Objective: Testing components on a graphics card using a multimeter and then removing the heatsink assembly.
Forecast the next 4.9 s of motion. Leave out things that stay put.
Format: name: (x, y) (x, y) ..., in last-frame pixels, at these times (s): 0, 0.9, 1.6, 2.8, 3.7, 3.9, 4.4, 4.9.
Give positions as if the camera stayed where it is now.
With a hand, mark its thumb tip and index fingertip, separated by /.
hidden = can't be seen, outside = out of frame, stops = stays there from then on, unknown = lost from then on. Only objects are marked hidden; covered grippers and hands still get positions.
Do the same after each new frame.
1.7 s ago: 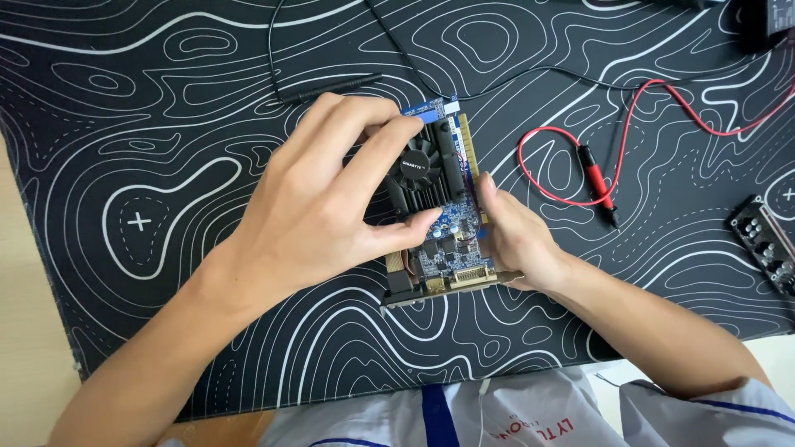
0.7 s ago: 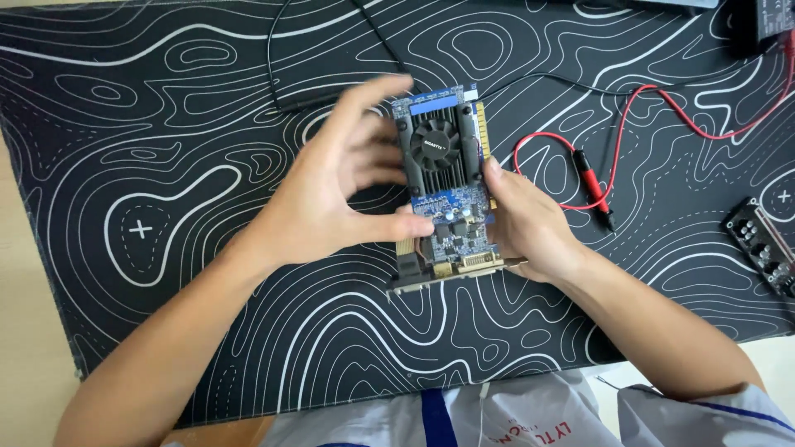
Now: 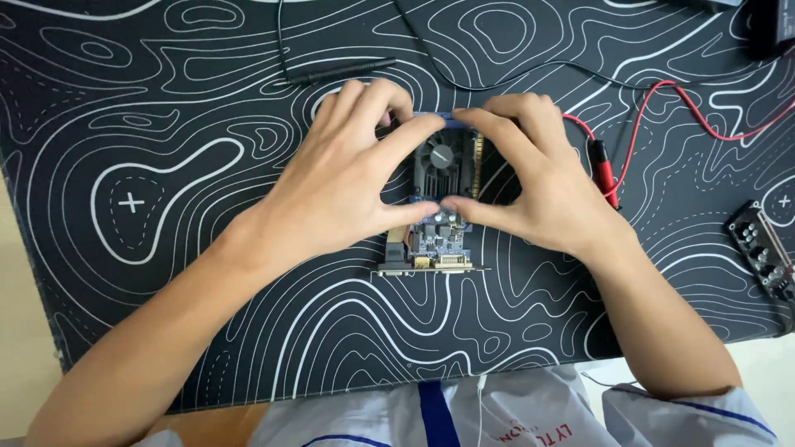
blue graphics card: (440, 201) (439, 205) (439, 205) (457, 164) (445, 176) (442, 176) (444, 179) (443, 186)
left hand: (435, 210)/(436, 125) (433, 198)/(418, 124) (436, 192)/(413, 121) (459, 225)/(431, 112) (436, 172)/(443, 144) (431, 176)/(443, 147) (439, 177)/(453, 127) (432, 188)/(447, 128)
right hand: (445, 204)/(457, 113) (443, 199)/(456, 119) (441, 202)/(458, 117) (517, 225)/(534, 138) (479, 201)/(461, 117) (478, 198)/(462, 110) (480, 198)/(465, 106) (477, 205)/(462, 96)

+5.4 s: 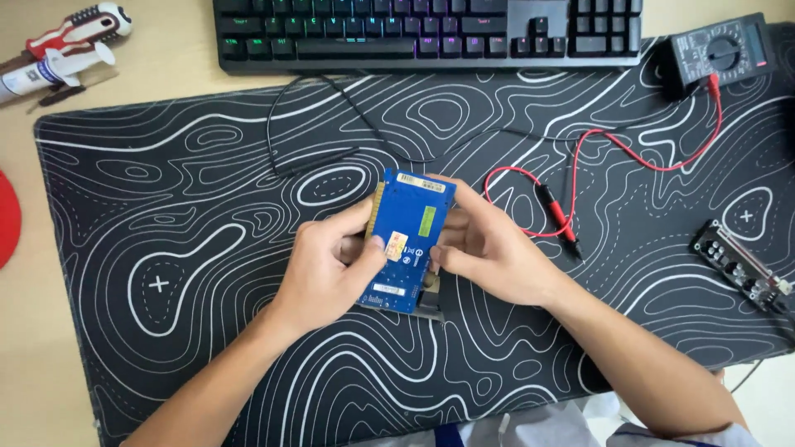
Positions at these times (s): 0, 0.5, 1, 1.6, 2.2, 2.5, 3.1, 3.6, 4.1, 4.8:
blue graphics card: (406, 243) (407, 241) (398, 247) (403, 254) (390, 251) (389, 249) (391, 246) (387, 250) (385, 243) (395, 258)
left hand: (389, 243)/(402, 194) (393, 231)/(401, 187) (377, 212)/(394, 183) (390, 214)/(420, 199) (388, 251)/(421, 205) (393, 256)/(422, 213) (399, 253)/(426, 224) (393, 254)/(423, 229) (385, 248)/(422, 245) (419, 272)/(425, 223)
right hand: (440, 254)/(412, 170) (437, 254)/(416, 169) (434, 283)/(419, 174) (420, 269)/(436, 168) (414, 259)/(431, 180) (414, 261)/(436, 181) (417, 258)/(439, 188) (416, 260)/(437, 188) (417, 258)/(431, 189) (424, 262)/(439, 186)

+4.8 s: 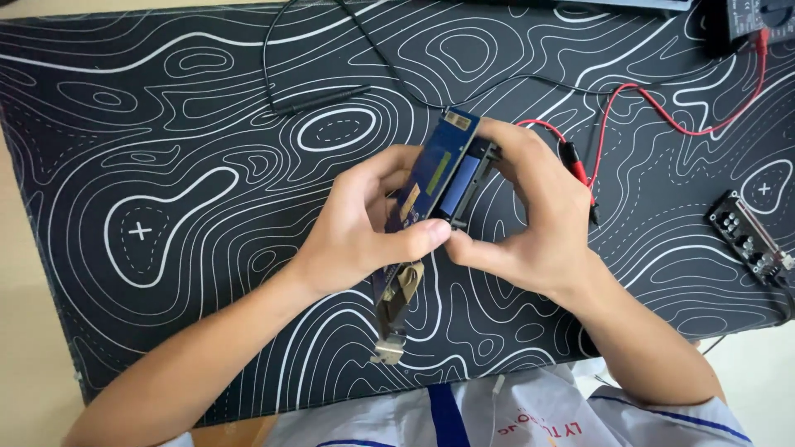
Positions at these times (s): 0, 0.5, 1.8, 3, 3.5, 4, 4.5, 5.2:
blue graphics card: (416, 211) (416, 196) (431, 209) (433, 210) (425, 212) (361, 157) (342, 141) (354, 144)
black heatsink with fan: (465, 184) hidden hidden hidden hidden (407, 198) (420, 202) (441, 187)
left hand: (445, 227)/(451, 174) (449, 239)/(420, 152) (397, 210)/(409, 164) (400, 215)/(412, 169) (440, 253)/(419, 165) (392, 158)/(396, 136) (331, 112)/(397, 122) (332, 116)/(399, 127)
right hand: (446, 218)/(472, 131) (446, 237)/(493, 131) (454, 172)/(461, 152) (454, 174)/(457, 158) (490, 151)/(462, 131) (482, 155)/(452, 108) (440, 248)/(431, 170) (475, 233)/(455, 159)

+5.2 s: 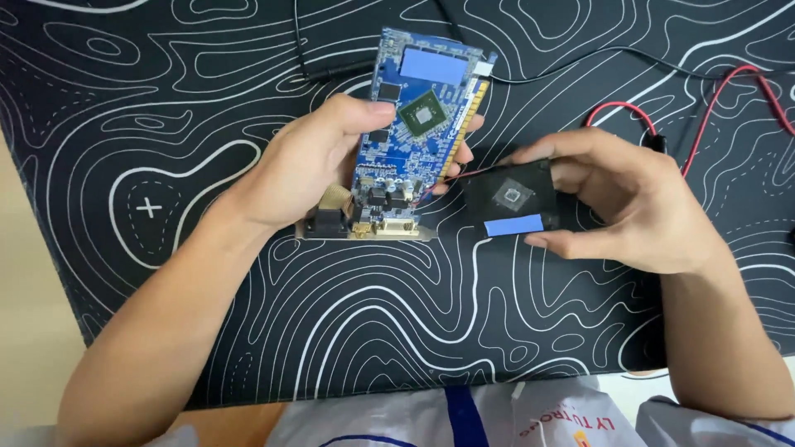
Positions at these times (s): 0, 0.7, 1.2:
blue graphics card: (410, 139) (429, 191) (424, 147)
black heatsink with fan: (511, 199) (537, 246) (538, 205)
left hand: (390, 106)/(464, 118) (397, 173)/(444, 216) (411, 111)/(437, 61)
right hand: (536, 248)/(524, 159) (560, 285)/(542, 215) (543, 244)/(530, 172)

